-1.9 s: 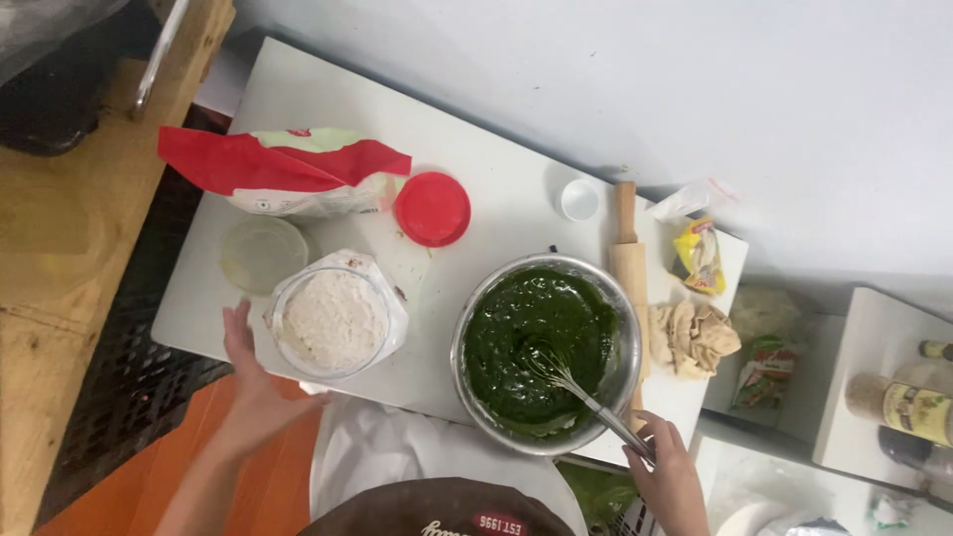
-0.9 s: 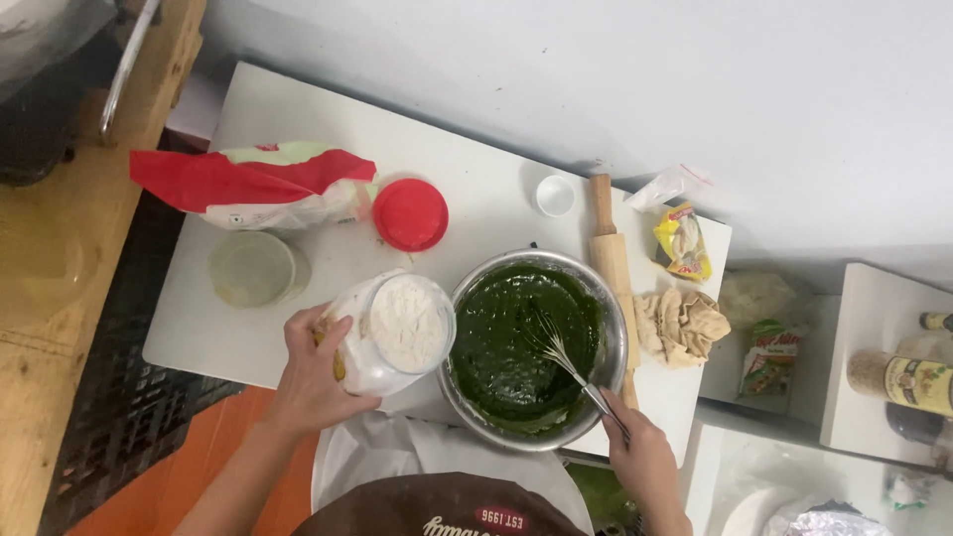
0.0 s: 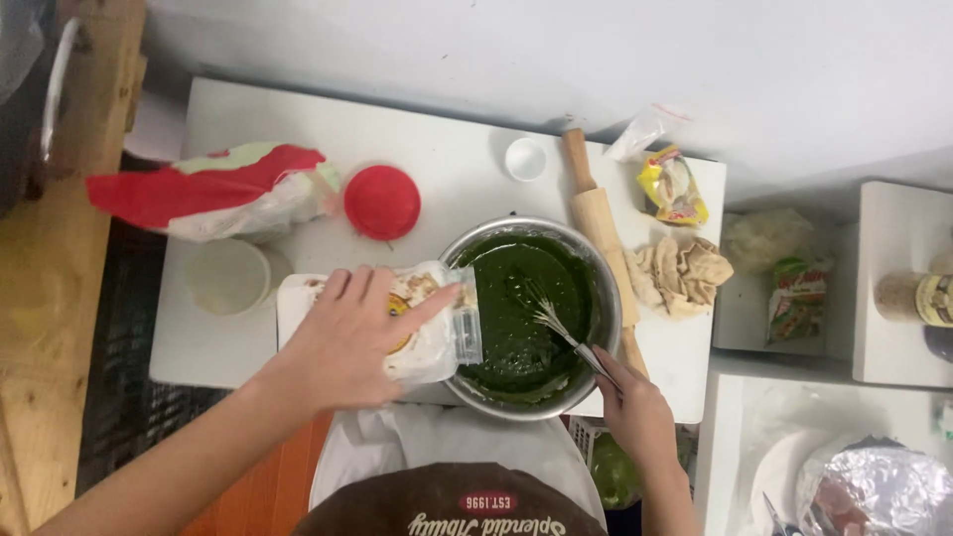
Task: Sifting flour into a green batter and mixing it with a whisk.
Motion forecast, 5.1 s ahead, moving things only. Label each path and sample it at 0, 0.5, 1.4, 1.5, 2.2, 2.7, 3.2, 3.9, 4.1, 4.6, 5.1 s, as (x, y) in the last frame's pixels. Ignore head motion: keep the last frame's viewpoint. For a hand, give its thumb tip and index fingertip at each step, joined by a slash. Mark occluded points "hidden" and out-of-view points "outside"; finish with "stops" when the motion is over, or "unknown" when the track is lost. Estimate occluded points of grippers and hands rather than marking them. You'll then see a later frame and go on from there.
clear plastic flour jar: (381, 323) (419, 310) (419, 292) (415, 286) (392, 318) (430, 317) (420, 310) (437, 310) (420, 297) (338, 281) (325, 281)
left hand: (391, 368)/(461, 280) (415, 336)/(498, 284) (430, 310)/(527, 288) (422, 312)/(512, 282) (397, 343)/(497, 316) (442, 354)/(520, 303) (454, 334)/(512, 290) (444, 333)/(538, 290) (399, 358)/(394, 251) (354, 330)/(266, 285) (366, 365)/(313, 340)
right hand: (598, 379)/(595, 347) (599, 374)/(591, 341) (602, 375)/(595, 342) (605, 374)/(596, 342) (606, 372)/(597, 339) (603, 365)/(595, 335) (602, 372)/(594, 341) (609, 369)/(602, 337) (611, 370)/(604, 338) (612, 370)/(609, 339) (612, 378)/(615, 351)

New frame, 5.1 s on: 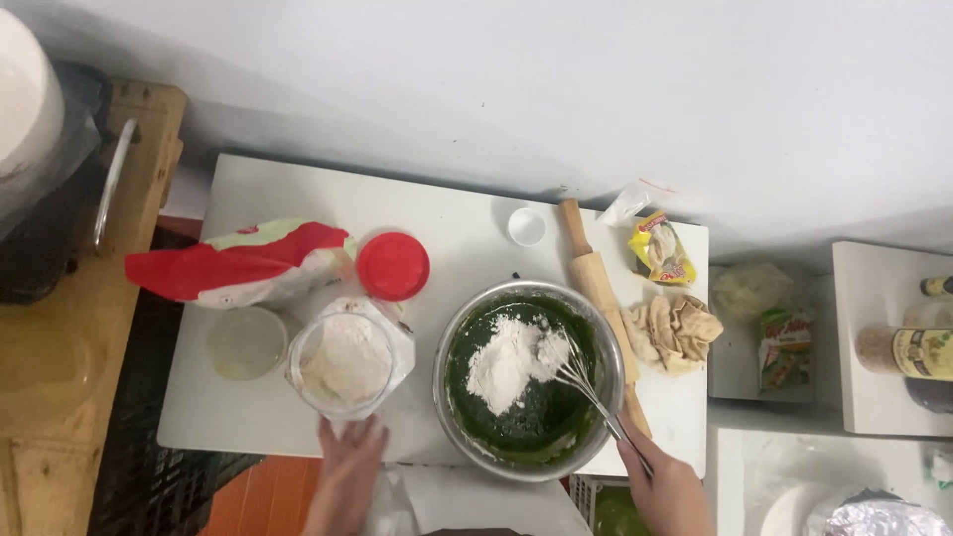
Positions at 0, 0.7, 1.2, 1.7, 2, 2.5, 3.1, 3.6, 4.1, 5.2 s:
metal whisk: (599, 404) (578, 407) (520, 412) (574, 411) (529, 377) (535, 417) (521, 408) (545, 375) (521, 410) (566, 389)
left hand: (379, 438)/(323, 411) (434, 427)/(438, 420) (432, 401)/(431, 392) (439, 403)/(434, 393) (434, 393)/(425, 398) (429, 384)/(410, 352) (430, 379)/(410, 344) (431, 378)/(412, 343) (432, 374)/(412, 341) (433, 369)/(415, 335)
right hand: (623, 442)/(624, 414) (600, 450)/(601, 423) (559, 450)/(552, 417) (598, 448)/(601, 437) (531, 410)/(544, 390) (558, 440)/(547, 410) (541, 425)/(535, 398) (555, 411)/(559, 391) (541, 430)/(536, 408) (572, 425)/(558, 399)

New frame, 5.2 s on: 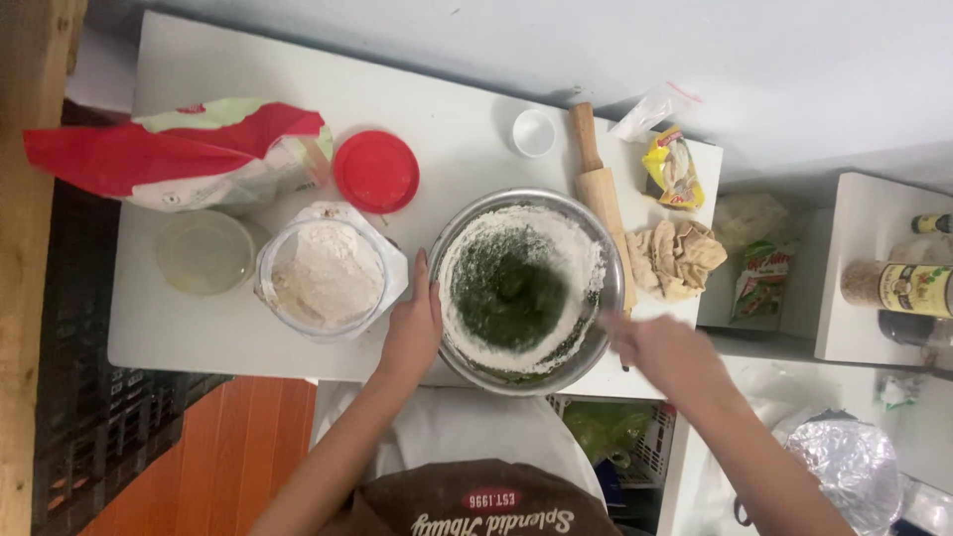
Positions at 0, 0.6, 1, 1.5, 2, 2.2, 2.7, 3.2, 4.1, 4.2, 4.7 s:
metal whisk: (584, 313) (539, 330) (549, 327) (572, 279) (539, 314) (588, 309) (574, 286) (543, 294) (530, 297) (542, 331) (555, 339)
left hand: (438, 288)/(417, 250) (440, 289)/(423, 250) (439, 288)/(417, 249) (445, 290)/(425, 249) (446, 296)/(431, 255) (452, 302)/(443, 294) (458, 302)/(448, 301) (457, 296)/(447, 297) (455, 294)/(450, 274) (455, 294)/(450, 274) (453, 285)/(448, 275)
right hand: (591, 349)/(573, 322) (557, 345)/(550, 319) (556, 344)/(546, 321) (597, 307)/(592, 301) (569, 336)/(563, 315) (601, 345)/(604, 349) (601, 328)/(593, 290) (563, 319)/(567, 297) (563, 318)/(561, 301) (557, 347)/(556, 337) (567, 358)/(561, 347)

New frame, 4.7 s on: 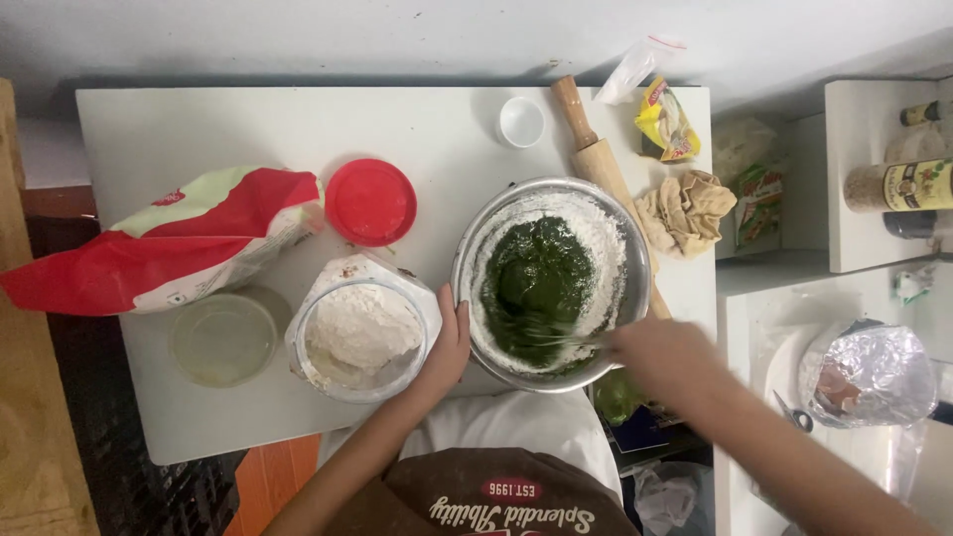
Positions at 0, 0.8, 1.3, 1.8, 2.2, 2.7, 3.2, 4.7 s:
metal whisk: (584, 339) (572, 279) (604, 276) (620, 278) (634, 299) (642, 271) (642, 276) (629, 327)
left hand: (466, 305)/(458, 293) (471, 302)/(461, 304) (472, 303)/(462, 305) (479, 354)/(470, 347) (492, 357)/(500, 365) (466, 295)/(469, 323) (467, 318)/(481, 342) (474, 284)/(479, 275)
right hand: (601, 358)/(591, 346) (604, 299)/(598, 279) (626, 310)/(623, 281) (656, 301)/(633, 279) (672, 317)/(647, 302) (714, 292)/(662, 270) (701, 305)/(657, 269) (683, 361)/(643, 341)

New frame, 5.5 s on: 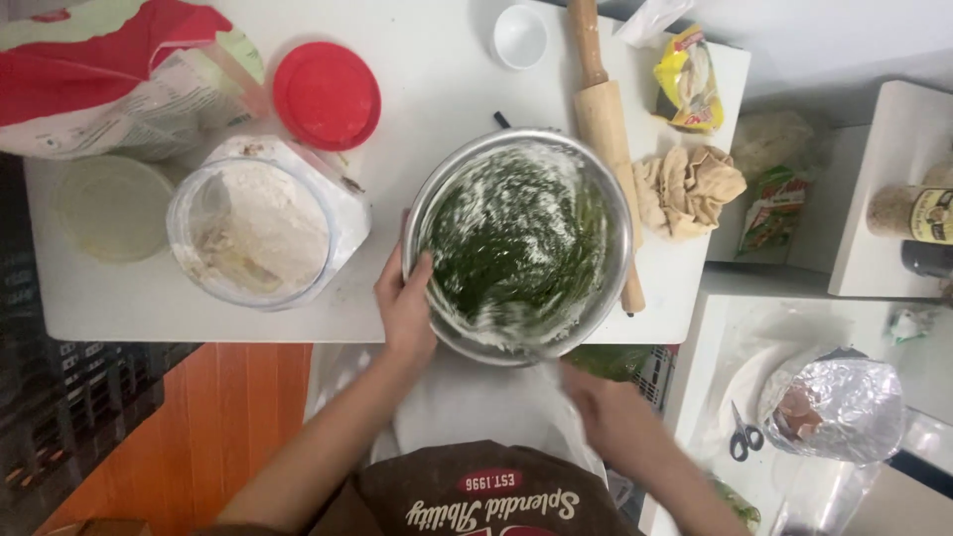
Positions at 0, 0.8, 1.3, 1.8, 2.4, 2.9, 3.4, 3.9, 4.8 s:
metal whisk: (545, 354) (613, 326) (546, 292) (559, 255) (526, 221) (558, 222) (514, 264) (555, 271) (602, 245)
steel mixing bowl of green batter: (517, 246) (522, 250) (523, 246) (525, 256) (518, 219) (514, 224) (517, 228) stops
left hand: (433, 259)/(431, 236) (437, 255)/(423, 230) (431, 250)/(416, 224) (438, 246)/(431, 217) (427, 218)/(413, 190) (428, 214)/(417, 185) (426, 210)/(417, 183) stops
right hand: (572, 384)/(557, 358) (638, 395)/(637, 331) (590, 323)/(569, 285) (574, 310)/(560, 276) (532, 247)/(544, 242) (565, 262)/(571, 260) (518, 272)/(536, 279) (574, 287)/(567, 276) (595, 257)/(605, 262)

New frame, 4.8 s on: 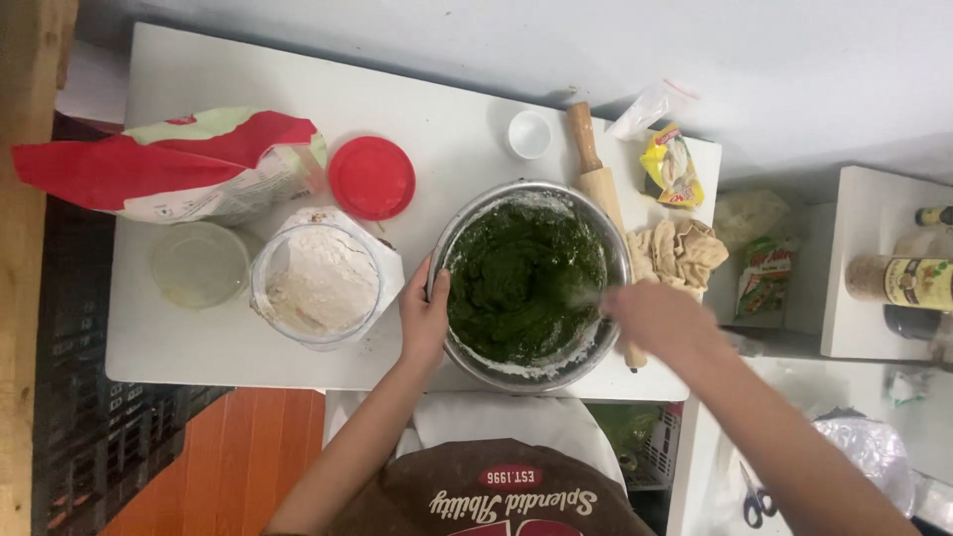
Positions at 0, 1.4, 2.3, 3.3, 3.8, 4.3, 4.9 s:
metal whisk: (599, 298) (614, 329) (546, 296) (517, 344) (508, 338) (556, 330) (514, 321)
left hand: (445, 271)/(442, 249) (446, 268)/(442, 244) (445, 274)/(442, 251) (436, 298)/(425, 296) (431, 301)/(416, 303) (432, 308)/(427, 307) (432, 311)/(436, 316)
right hand: (594, 308)/(603, 312) (638, 345)/(632, 333) (536, 291)/(540, 288) (533, 386)/(528, 354) (524, 376)/(514, 348) (577, 366)/(568, 339) (527, 346)/(525, 316)

